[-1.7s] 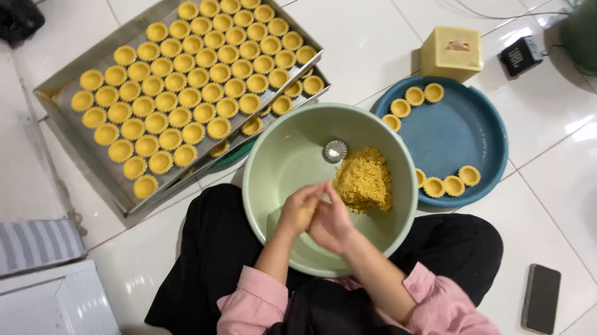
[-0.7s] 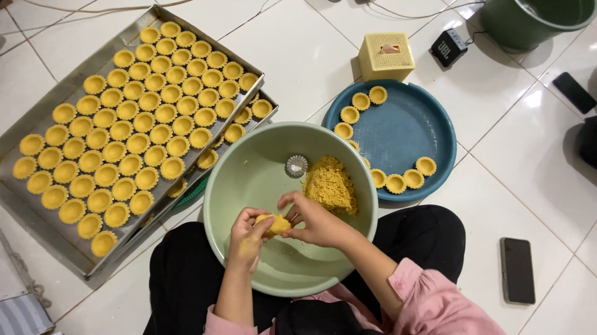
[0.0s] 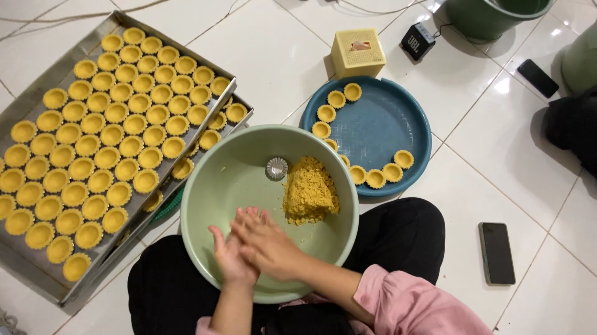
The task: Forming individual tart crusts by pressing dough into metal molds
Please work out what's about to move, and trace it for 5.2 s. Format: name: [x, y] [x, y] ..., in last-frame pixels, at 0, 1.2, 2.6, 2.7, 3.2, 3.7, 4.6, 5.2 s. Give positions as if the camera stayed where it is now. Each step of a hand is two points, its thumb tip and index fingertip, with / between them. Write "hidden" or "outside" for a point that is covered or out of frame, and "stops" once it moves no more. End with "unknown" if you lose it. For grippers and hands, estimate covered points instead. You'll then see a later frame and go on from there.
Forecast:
piece of yellow dough: hidden hidden hidden hidden [277, 226] [266, 231] stops
fluted metal tart mold: [276, 168] [270, 171] [255, 225] [264, 231] stops
left hand: [208, 230]/[246, 209] [212, 229]/[227, 230] [253, 225]/[245, 211] [259, 231]/[260, 220] [254, 225]/[261, 215] [271, 234]/[265, 217] [269, 236]/[261, 224] [266, 235]/[261, 219]
right hand: [242, 249]/[233, 221] [256, 176]/[267, 187] [267, 219]/[263, 215] [269, 225]/[267, 218] [271, 239]/[275, 214] [270, 238]/[268, 213] [271, 228]/[270, 217] [273, 231]/[270, 224]

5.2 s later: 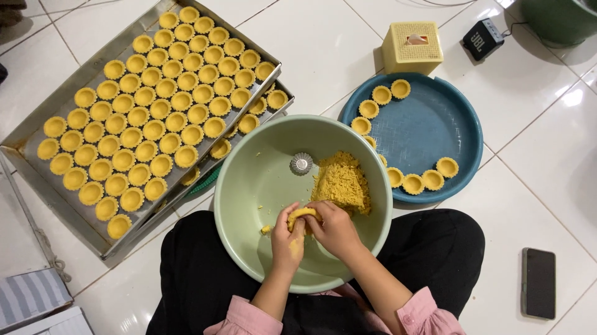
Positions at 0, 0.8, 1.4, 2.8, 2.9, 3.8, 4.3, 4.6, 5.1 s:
left hand: [301, 220]/[298, 204] [302, 230]/[299, 216] [298, 229]/[300, 213] [304, 228]/[306, 212] [303, 230]/[302, 205] [304, 233]/[301, 208] [304, 233]/[305, 217] [301, 231]/[303, 217] [297, 222]/[295, 207]
right hand: [309, 217]/[307, 210] [309, 225]/[305, 213] [307, 224]/[305, 211] [308, 223]/[312, 215] [307, 223]/[312, 216] [308, 228]/[308, 219] [307, 228]/[308, 219] [304, 227]/[306, 219] [329, 205]/[331, 190]

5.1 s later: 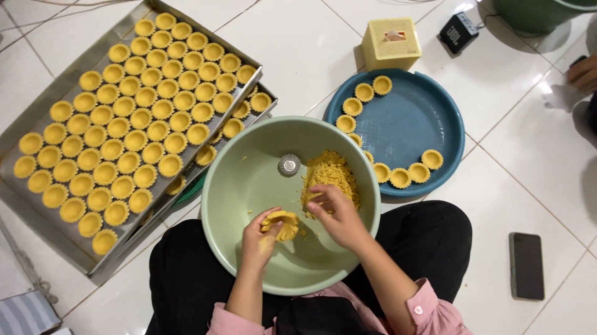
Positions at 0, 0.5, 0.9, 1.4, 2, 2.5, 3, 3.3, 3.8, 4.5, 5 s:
piece of yellow dough: [281, 224] [275, 221] [273, 220] [264, 220] [260, 221] [247, 217] [251, 217] [254, 218] [262, 221] [261, 225] [263, 228]
fluted metal tart mold: [281, 226] [275, 223] [272, 222] [264, 221] [259, 222] [248, 219] [251, 218] [255, 219] [262, 223] [261, 227] [263, 230]
stack of fluted metal tart molds: hidden [563, 121] [537, 191] [519, 217] [413, 163] [246, 176] [280, 168] [283, 168] [271, 165] stops
left hand: [279, 225]/[277, 210] [274, 221]/[268, 209] [273, 221]/[269, 210] [267, 220]/[262, 210] [262, 222]/[255, 211] [246, 218]/[236, 210] [251, 218]/[243, 209] [254, 221]/[248, 211] [267, 230]/[264, 215] [262, 229]/[261, 214] [269, 233]/[265, 220]
right hand: [309, 206]/[310, 191] [390, 172]/[390, 163] [513, 200]/[514, 191] [519, 216]/[524, 217] [415, 179]/[403, 147] [247, 181]/[255, 175] [283, 169]/[295, 166] [288, 170]/[301, 152] [268, 222]/[264, 211] [262, 226]/[267, 204] [273, 304]/[251, 258]

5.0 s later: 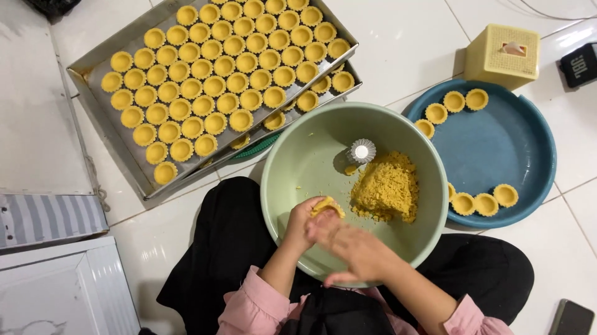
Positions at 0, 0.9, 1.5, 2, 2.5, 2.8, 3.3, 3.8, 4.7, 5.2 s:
piece of yellow dough: [326, 209] [332, 218] [338, 214] [334, 215] [330, 215] [329, 212] [326, 210] [331, 213] [330, 212] [340, 210]
fluted metal tart mold: [326, 211] [332, 219] [338, 216] [334, 216] [330, 215] [329, 214] [326, 211] [331, 214] [330, 213] [340, 211]
left hand: [332, 216]/[330, 202] [341, 220]/[338, 209] [336, 224]/[345, 206] [332, 204]/[338, 202] [343, 212]/[338, 201] [339, 217]/[338, 205] [338, 217]/[335, 203] [338, 213]/[335, 202] [340, 215]/[334, 202] [340, 216]/[341, 193]
right hand: [327, 287]/[313, 235] [336, 243]/[347, 191] [325, 284]/[313, 235] [327, 270]/[321, 224] [337, 249]/[343, 200] [340, 243]/[346, 199] [329, 271]/[328, 216] [312, 295]/[304, 244] [339, 231]/[348, 195] [348, 209]/[347, 203]

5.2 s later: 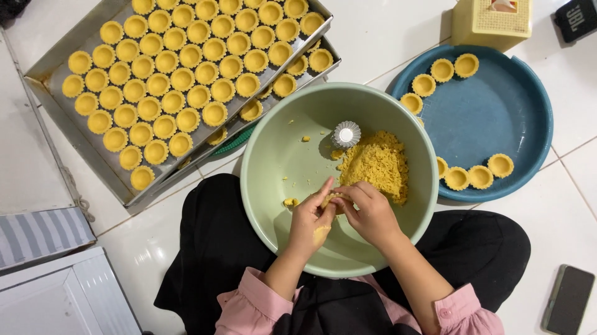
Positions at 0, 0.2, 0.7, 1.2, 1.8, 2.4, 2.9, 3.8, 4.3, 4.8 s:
piece of yellow dough: [331, 199] [334, 200] [337, 202] [336, 205] [338, 209] [340, 207] [328, 204] [334, 220] [336, 223] [328, 227]
fluted metal tart mold: [331, 200] [334, 201] [337, 203] [335, 206] [338, 210] [340, 208] [328, 204] [334, 220] [336, 223] [328, 227]
left hand: [331, 206]/[331, 181] [333, 208]/[333, 180] [337, 213]/[343, 180] [334, 216]/[343, 185] [332, 213]/[341, 189] [334, 216]/[342, 190] [327, 201]/[329, 189] [317, 190]/[341, 178] [314, 193]/[338, 178] [316, 195]/[337, 184]
right hand: [338, 198]/[337, 191] [341, 198]/[339, 191] [344, 200]/[344, 192] [339, 207]/[340, 194] [339, 205]/[341, 199] [340, 205]/[345, 198] [338, 232]/[344, 178] [345, 207]/[352, 173] [335, 212]/[321, 187] [334, 239]/[315, 183]

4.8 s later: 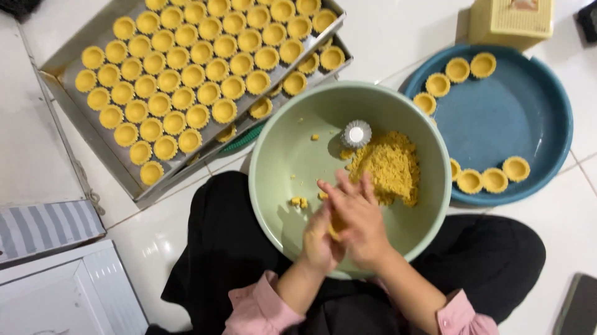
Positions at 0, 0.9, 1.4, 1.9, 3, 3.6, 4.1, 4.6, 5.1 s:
piece of yellow dough: [336, 228] [331, 225] [329, 220] [330, 214] [342, 208] [333, 207] [332, 205] [336, 207] [337, 214]
fluted metal tart mold: [336, 228] [331, 225] [329, 220] [330, 214] [342, 209] [333, 208] [332, 206] [336, 207] [337, 214]
left hand: [323, 195]/[346, 184] [308, 198]/[335, 203] [299, 191]/[344, 202] [296, 193]/[327, 179] [338, 213]/[346, 190] [338, 205]/[339, 189] [339, 203]/[338, 191] [340, 211]/[343, 192] [343, 207]/[330, 180]
right hand: [341, 241]/[323, 183] [328, 215]/[329, 207] [331, 215]/[379, 181] [328, 210]/[338, 187] [343, 202]/[348, 194] [328, 288]/[315, 233] [323, 286]/[315, 227] [343, 204]/[350, 180] [334, 229]/[332, 189]

